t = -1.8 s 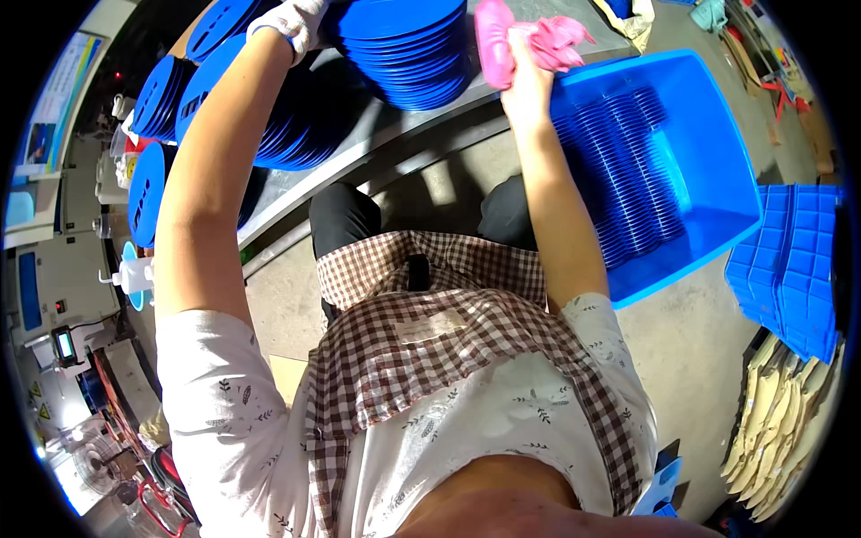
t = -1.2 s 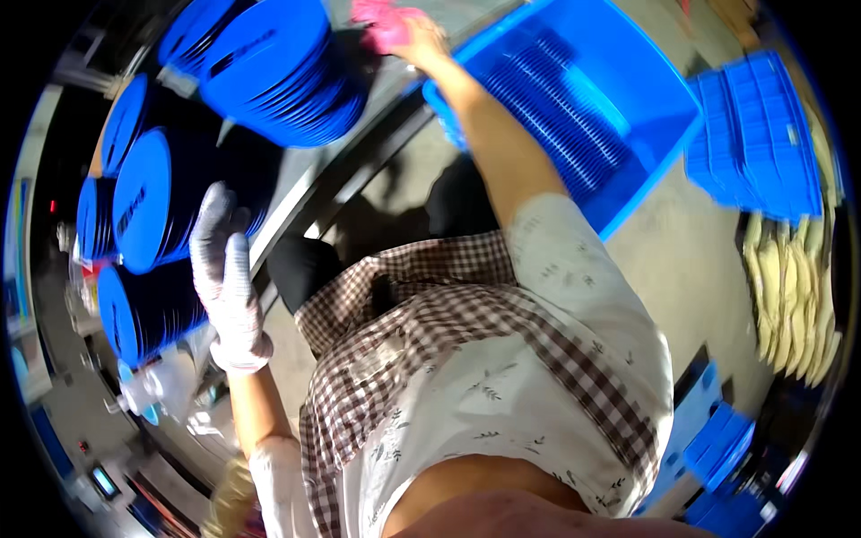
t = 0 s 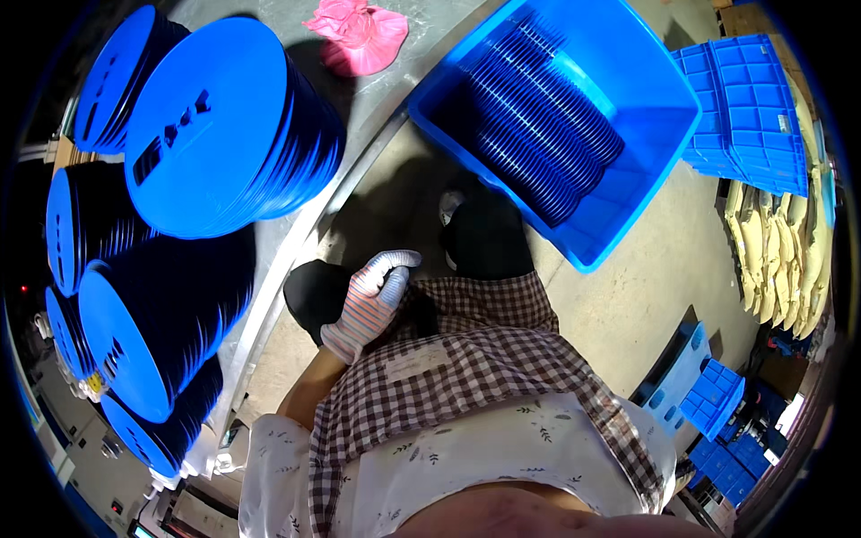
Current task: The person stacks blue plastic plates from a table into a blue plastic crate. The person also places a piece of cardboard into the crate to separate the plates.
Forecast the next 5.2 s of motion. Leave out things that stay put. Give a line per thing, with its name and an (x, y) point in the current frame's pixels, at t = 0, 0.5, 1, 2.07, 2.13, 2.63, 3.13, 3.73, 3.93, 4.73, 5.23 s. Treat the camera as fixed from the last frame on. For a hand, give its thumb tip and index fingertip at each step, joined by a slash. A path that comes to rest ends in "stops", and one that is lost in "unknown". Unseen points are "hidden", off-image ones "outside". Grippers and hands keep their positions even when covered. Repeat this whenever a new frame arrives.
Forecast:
stack of blue plates: (139, 336) (139, 336) (164, 179) (247, 213) (272, 218) (425, 191) (493, 97) (481, 72) (473, 67) (509, 145) hidden
left hand: (404, 271)/(416, 261) (214, 338)/(196, 319) (85, 257)/(121, 193) (183, 275)/(197, 212) (204, 287)/(222, 206) (302, 176)/(371, 140) (416, 94)/(457, 101) (413, 81)/(459, 112) (410, 84)/(470, 110) (583, 241)/(584, 246) (327, 368)/(317, 352)
right hand: (416, 284)/(411, 286) (524, 201)/(517, 199) (177, 70)/(195, 69) (309, 128)/(293, 83) (349, 141)/(336, 100) (538, 159)/(513, 96) (522, 35)/(517, 40) (480, 13)/(499, 26) (469, 12)/(496, 21) (514, 38)/(510, 43) (460, 101)/(450, 96)

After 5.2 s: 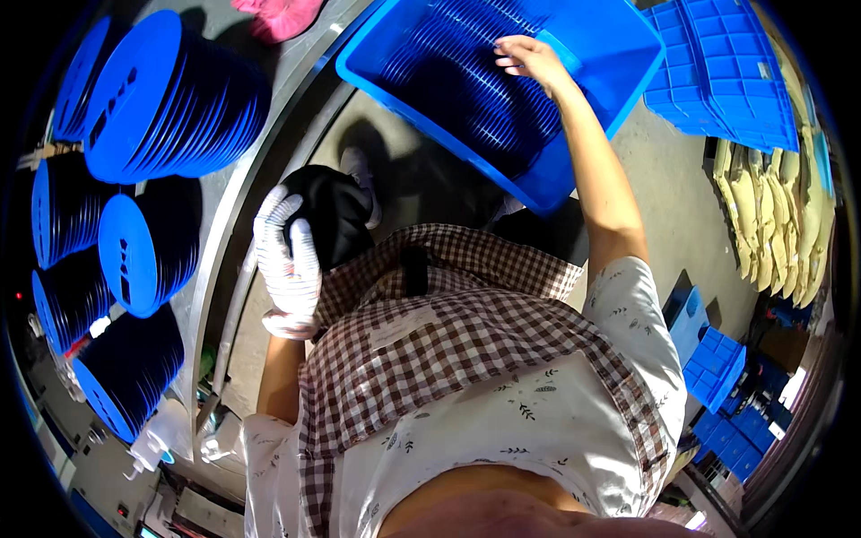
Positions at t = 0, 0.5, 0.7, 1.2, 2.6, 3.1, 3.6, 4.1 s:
left hand: (305, 220)/(301, 199) (297, 272)/(294, 248) (280, 285)/(278, 266) (291, 264)/(291, 248) (304, 274)/(306, 254) (304, 275)/(308, 254) (308, 272)/(309, 252) (322, 234)/(321, 220)
right hand: (505, 46)/(497, 42) (537, 46)/(538, 50) (523, 42)/(523, 47) (549, 16)/(544, 19) (536, 41)/(541, 40) (531, 37)/(541, 46) (557, 13)/(560, 23) (555, 33)/(551, 33)

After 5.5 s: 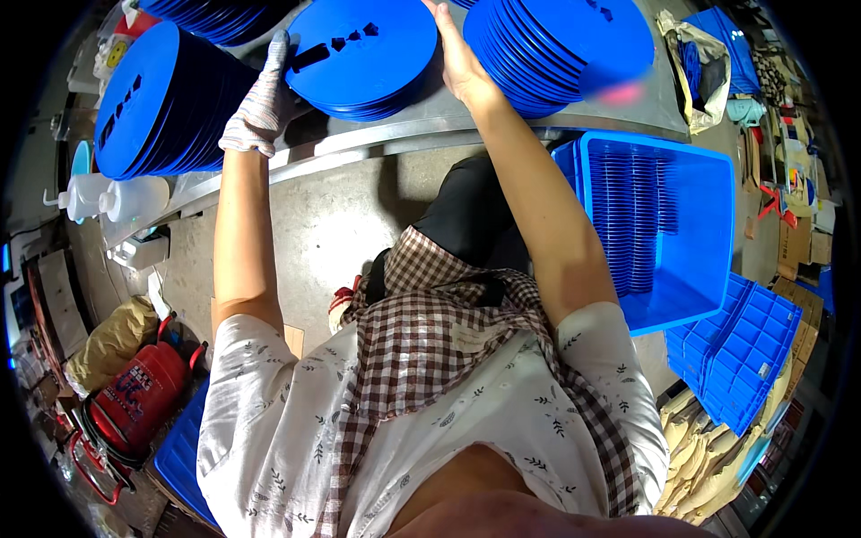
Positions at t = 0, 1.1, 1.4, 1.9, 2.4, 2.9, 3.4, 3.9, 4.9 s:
stack of blue plates: (362, 56) (626, 259) (643, 296) (640, 307) (645, 294) (627, 264) hidden hidden hidden
stack of blue plates: (145, 101) (145, 101) (145, 101) (145, 101) (145, 101) (145, 101) (145, 101) (145, 101) (134, 172)
left hand: (262, 55)/(304, 47) (618, 198)/(605, 212) (654, 250)/(624, 266) (629, 257)/(613, 292) (635, 234)/(618, 283) (618, 332)/(592, 350) (518, 272)/(523, 271) (96, 205)/(79, 188) (108, 227)/(110, 177)
right hand: (443, 9)/(425, 2) (682, 279)/(671, 260) (697, 288)/(686, 287) (682, 275)/(669, 287) (678, 250)/(666, 261) (670, 253)/(656, 261) (629, 237)/(618, 220) (243, 67)/(236, 48) (217, 160)/(230, 91)

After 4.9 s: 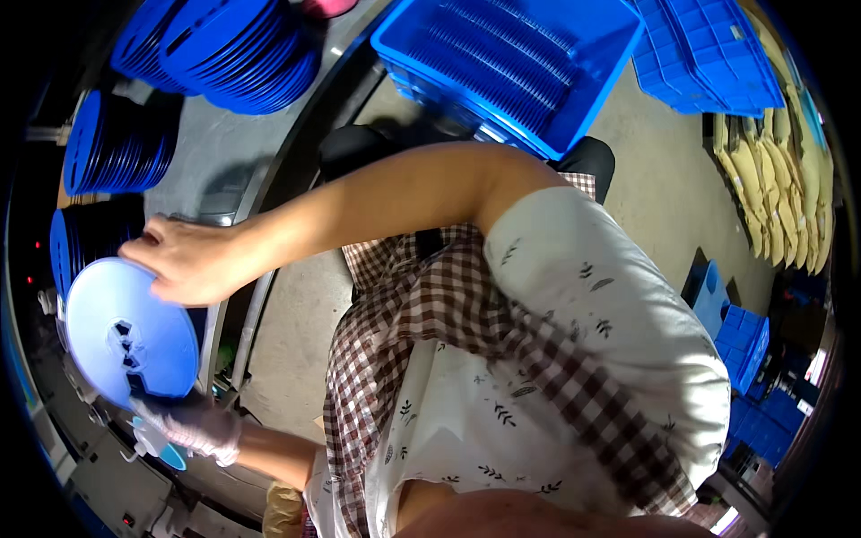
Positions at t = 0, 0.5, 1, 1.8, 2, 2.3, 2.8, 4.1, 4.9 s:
stack of blue plates: (131, 334) (366, 69) (451, 48) (628, 114) (619, 108) (617, 105) (619, 99) hidden hidden
left hand: (138, 380)/(125, 356) (311, 92)/(290, 65) (384, 35)/(408, 47) (559, 92)/(596, 155) (552, 94)/(598, 152) (541, 97)/(605, 150) (559, 96)/(612, 150) (484, 360)/(491, 346) (465, 341)/(473, 326)
right hand: (164, 278)/(143, 239) (444, 54)/(454, 24) (510, 38)/(525, 8) (627, 52)/(632, 56) (619, 49)/(628, 57) (614, 59)/(613, 54) (616, 69)/(610, 59) (593, 63)/(600, 66) (628, 29)/(626, 21)

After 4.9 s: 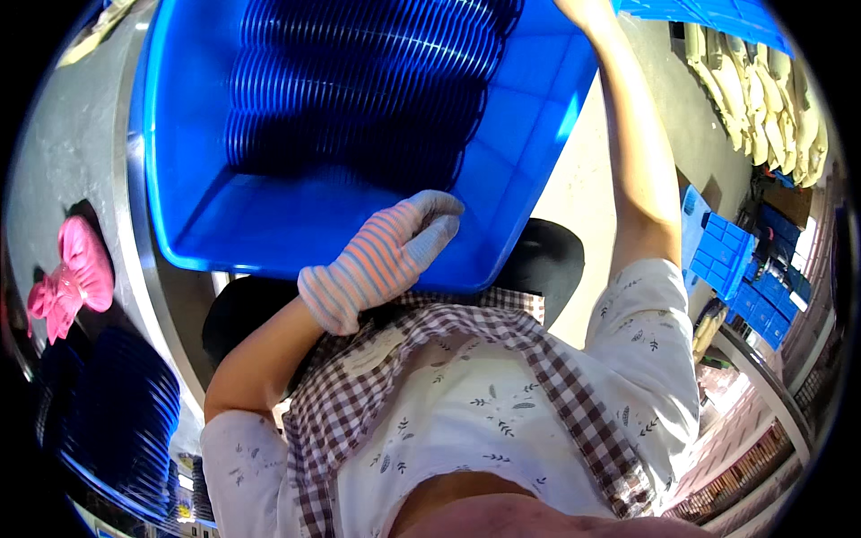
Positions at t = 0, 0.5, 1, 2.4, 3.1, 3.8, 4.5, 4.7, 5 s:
left hand: (449, 226)/(455, 217) (470, 252)/(470, 231) (463, 287)/(453, 275) (335, 200)/(330, 187) (385, 104)/(385, 94) (389, 86)/(391, 80) (260, 104)/(265, 102) (309, 75)/(311, 76) (376, 53)/(375, 57)
right hand: outside (550, 183)/(550, 163) (548, 198)/(543, 183) (486, 296)/(510, 258) (475, 403)/(478, 413) (468, 386)/(469, 408) (365, 157)/(379, 131) (453, 169)/(468, 140) (566, 378)/(572, 374)

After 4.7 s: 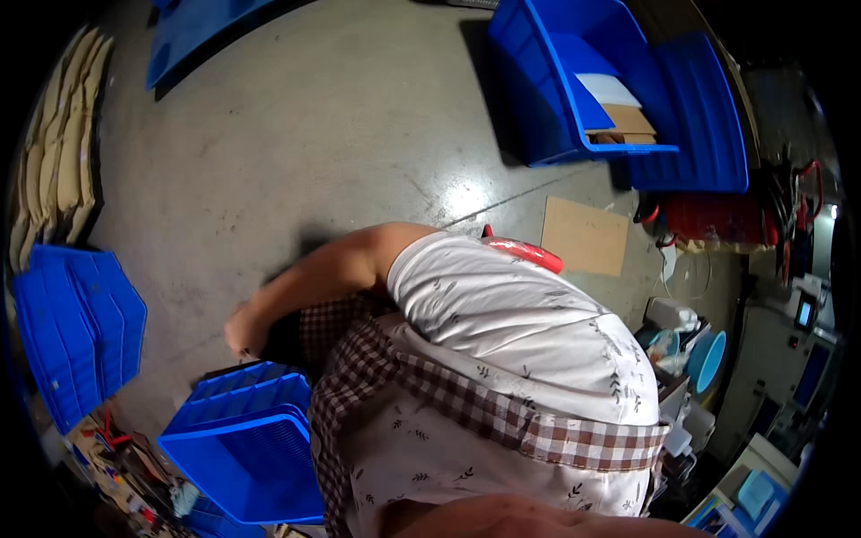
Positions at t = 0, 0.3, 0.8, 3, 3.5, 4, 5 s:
brown cardboard sheet: (627, 121) (627, 121) (619, 114) hidden (148, 335) (222, 462) (250, 484)
left hand: (304, 398)/(308, 394) (277, 365)/(282, 362) (238, 367)/(242, 366) (180, 368)/(187, 330) (230, 424)/(230, 404) (308, 466)/(300, 455) (278, 438)/(276, 439)
right hand: (259, 358)/(246, 354) (378, 73)/(380, 60) (574, 114)/(571, 119) unknown

